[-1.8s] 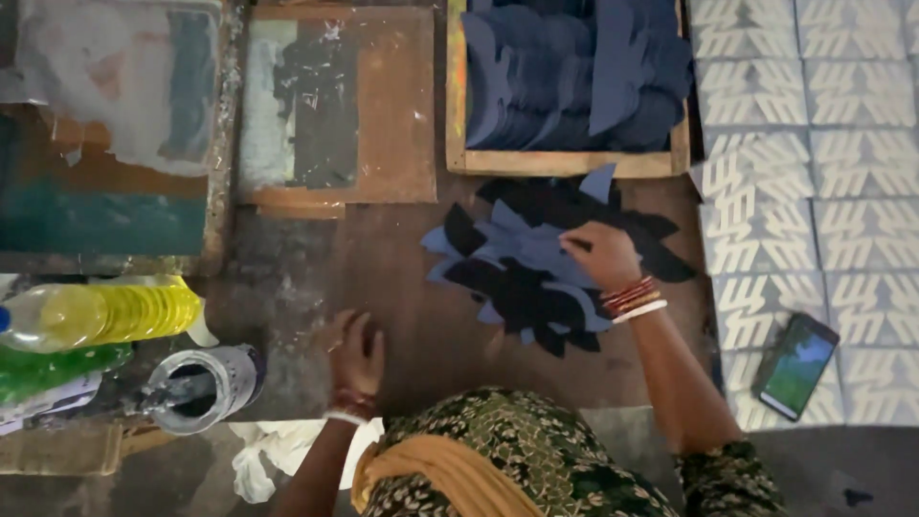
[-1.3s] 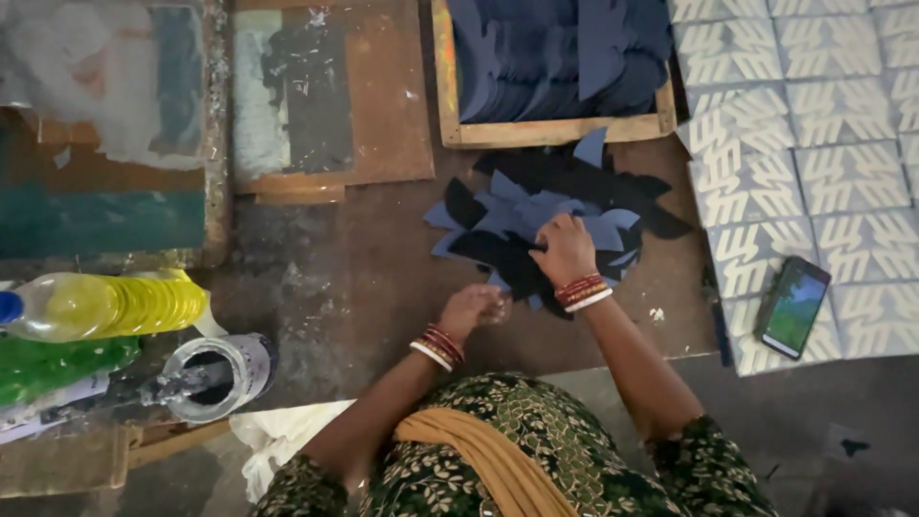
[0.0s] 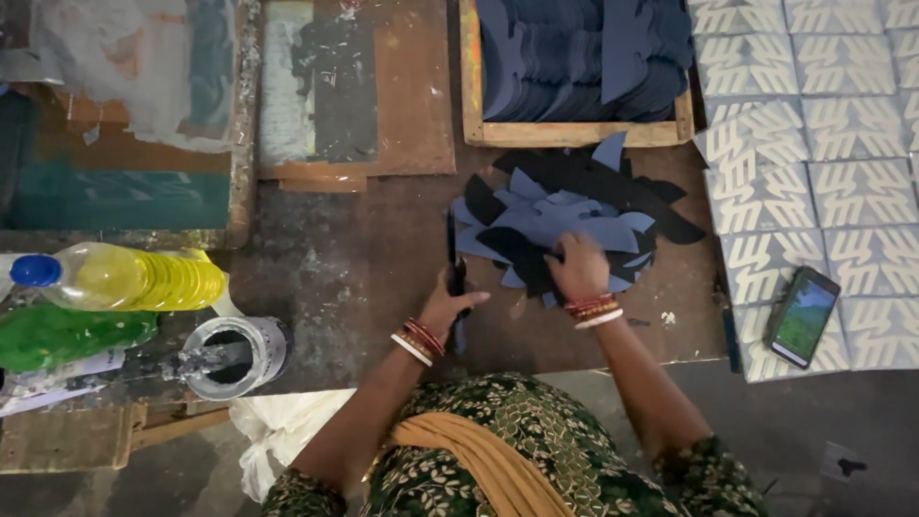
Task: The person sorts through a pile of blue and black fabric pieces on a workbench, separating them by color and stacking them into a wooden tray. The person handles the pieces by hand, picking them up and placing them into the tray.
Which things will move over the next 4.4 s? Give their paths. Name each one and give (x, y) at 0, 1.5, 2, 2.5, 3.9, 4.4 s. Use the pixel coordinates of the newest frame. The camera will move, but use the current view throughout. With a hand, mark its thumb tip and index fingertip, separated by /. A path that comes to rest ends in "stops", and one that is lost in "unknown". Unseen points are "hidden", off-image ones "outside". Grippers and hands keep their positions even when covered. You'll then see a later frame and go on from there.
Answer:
stack of blue fabric pieces: (457, 280) (468, 281) (405, 270) (403, 263) (461, 274) (439, 281)
left hand: (483, 296)/(463, 263) (479, 274)/(484, 265) (415, 252)/(412, 242) (419, 254)/(412, 245) (464, 266)/(477, 264) (441, 273)/(444, 260)
right hand: (546, 262)/(558, 249) (496, 279)/(492, 274) (579, 265)/(572, 255) (530, 251)/(522, 244) (471, 289)/(471, 276) (487, 237)/(499, 222)

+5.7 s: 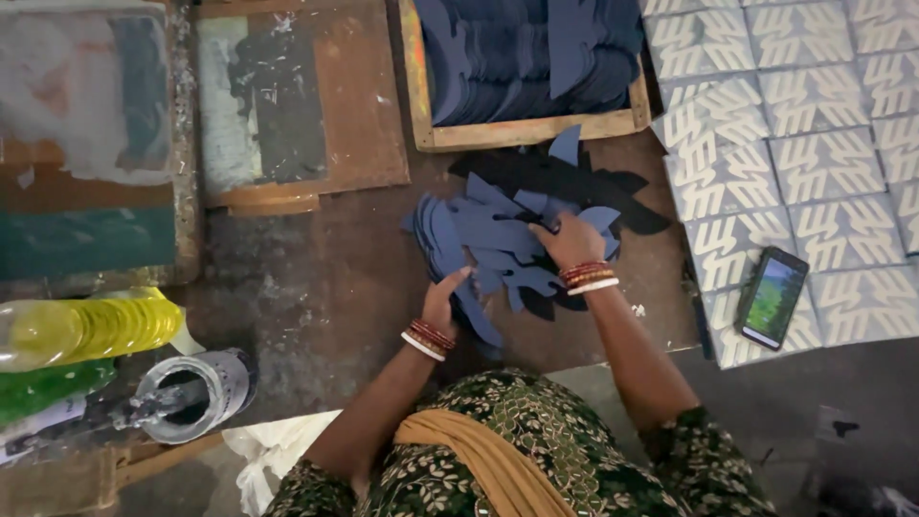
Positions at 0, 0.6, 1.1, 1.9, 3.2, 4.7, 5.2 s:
stack of blue fabric pieces: (454, 273) (491, 285) (404, 284) (350, 266) (462, 277) (445, 271) (429, 267)
left hand: (464, 272)/(470, 273) (468, 253)/(509, 267) (393, 281)/(409, 275) (349, 262)/(357, 259) (432, 251)/(464, 244) (448, 266)/(459, 266) (444, 276)/(445, 268)
right hand: (533, 223)/(556, 223) (540, 251)/(533, 234) (492, 254)/(471, 244) (491, 228)/(487, 215) (498, 248)/(486, 245) (481, 289)/(474, 271) (550, 249)/(557, 238)

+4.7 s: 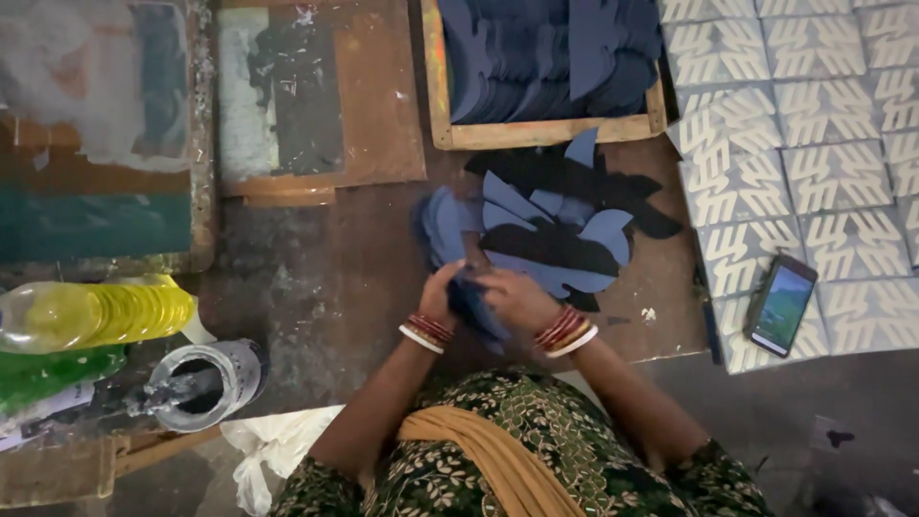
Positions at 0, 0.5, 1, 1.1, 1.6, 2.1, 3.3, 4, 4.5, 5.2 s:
stack of blue fabric pieces: (458, 269) (443, 263) (453, 274) (453, 276) (486, 278) (455, 277) (462, 274) (463, 273) (451, 267) (452, 273)
left hand: (462, 264)/(472, 264) (458, 273)/(459, 265) (465, 280)/(465, 264) (463, 275)/(468, 263) (492, 277)/(497, 269) (451, 266)/(469, 277) (466, 274)/(476, 271) (455, 260)/(472, 257) (438, 263)/(465, 257) (454, 271)/(467, 268)
right hand: (494, 287)/(488, 269) (564, 251)/(572, 240) (536, 303)/(534, 262) (540, 302)/(538, 266) (507, 280)/(504, 268) (535, 252)/(548, 232) (521, 258)/(532, 235) (529, 236)/(524, 225) (528, 259)/(536, 232) (509, 262)/(514, 243)

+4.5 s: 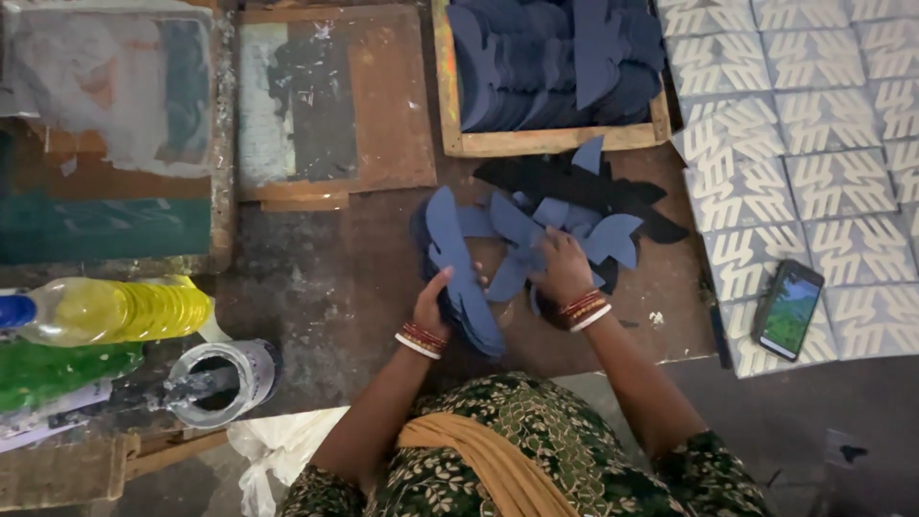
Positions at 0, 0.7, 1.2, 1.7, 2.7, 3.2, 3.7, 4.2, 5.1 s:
stack of blue fabric pieces: (457, 273) (457, 279) (426, 277) (429, 274) (462, 260) (463, 268) (438, 263) (458, 274) (488, 295)
left hand: (444, 268)/(470, 263) (459, 277)/(472, 274) (420, 275)/(439, 271) (415, 264)/(444, 263) (460, 263)/(472, 262) (453, 265)/(477, 264) (434, 273)/(460, 261) (453, 288)/(470, 277) (448, 283)/(474, 279)
right hand: (532, 266)/(541, 239) (513, 269)/(519, 249) (472, 274)/(485, 245) (491, 221)/(488, 211) (491, 280)/(486, 267) (612, 199)/(626, 191) (545, 273)/(513, 258) (529, 247)/(543, 222) (514, 305)/(489, 300)

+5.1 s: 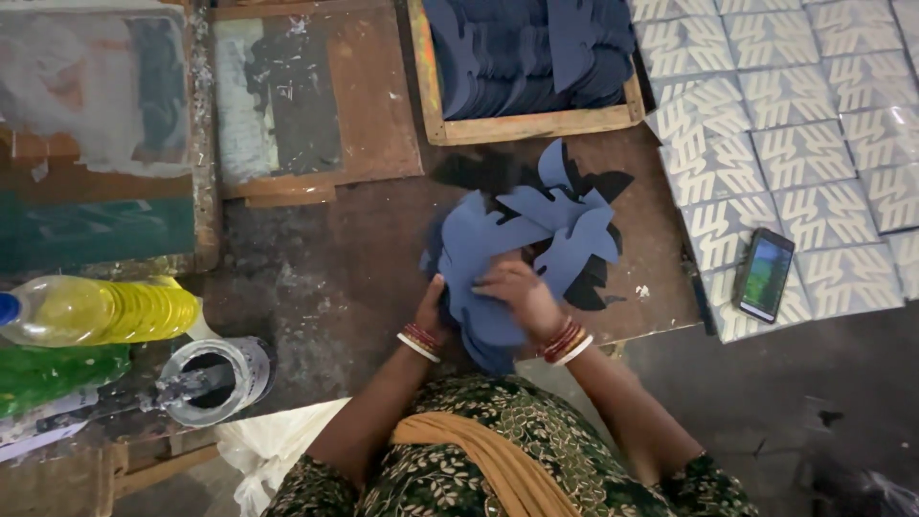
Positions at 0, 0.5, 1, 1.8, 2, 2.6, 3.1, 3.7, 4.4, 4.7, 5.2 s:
stack of blue fabric pieces: (478, 284) (446, 276) (437, 271) (432, 262) (456, 271) (457, 270) (457, 266) (440, 261) (447, 265) (430, 267) (434, 264)
curved fabric piece, black with blue reverse: (474, 172) (474, 172) (474, 172) (454, 197) (431, 222) (456, 234) (439, 235) hidden hidden hidden hidden
left hand: (438, 275)/(463, 269) (443, 275)/(464, 271) (428, 273)/(446, 269) (424, 263)/(441, 256) (441, 263)/(461, 256) (450, 271)/(467, 261) (439, 263)/(460, 256) (429, 261)/(456, 256) (419, 263)/(447, 255) (418, 267)/(444, 259) (431, 270)/(439, 260)
right hand: (505, 293)/(479, 289) (559, 256)/(558, 247) (463, 226)/(451, 203) (492, 233)/(492, 217) (477, 271)/(463, 235) (491, 246)/(480, 249) (468, 273)/(460, 239) (531, 236)/(539, 208) (481, 285)/(458, 282) (545, 222)/(561, 197) (447, 274)/(454, 257)

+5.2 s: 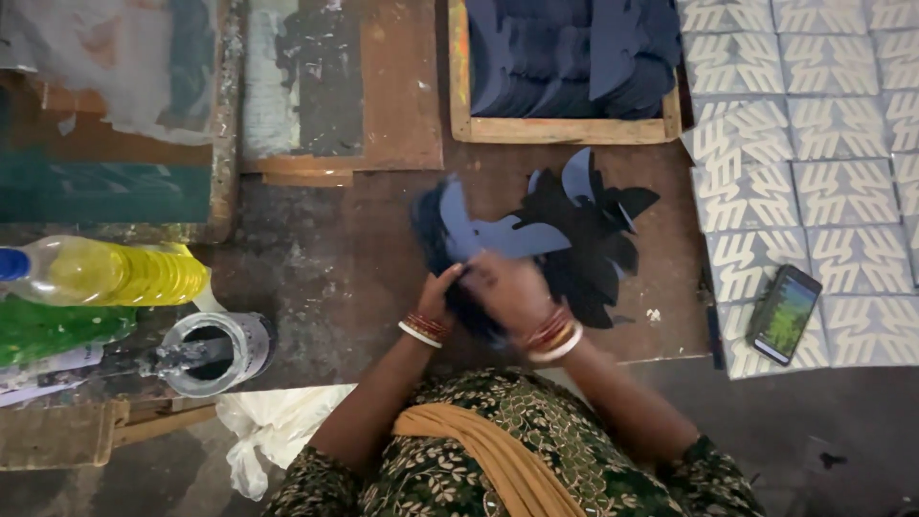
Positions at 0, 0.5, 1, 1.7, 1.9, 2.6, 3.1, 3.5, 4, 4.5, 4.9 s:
stack of blue fabric pieces: (459, 261) (432, 264) (464, 266) (481, 256) (464, 262) (453, 257) (476, 252) (444, 296) (469, 273) (485, 252) (480, 257)
left hand: (454, 267)/(463, 258) (414, 263)/(442, 251) (444, 266)/(477, 255) (464, 254)/(494, 248) (445, 260)/(481, 253) (436, 259)/(469, 254) (470, 256)/(487, 251) (472, 308)/(477, 269) (435, 302)/(433, 258) (450, 271)/(433, 215) (447, 277)/(444, 237)
right hand: (474, 273)/(482, 257) (533, 244)/(523, 226) (537, 229)/(533, 203) (514, 276)/(501, 264) (488, 299)/(482, 280) (590, 234)/(606, 210) (492, 261)/(501, 243) (476, 284)/(451, 237) (510, 273)/(488, 239) (513, 271)/(528, 224) (519, 277)/(509, 239)

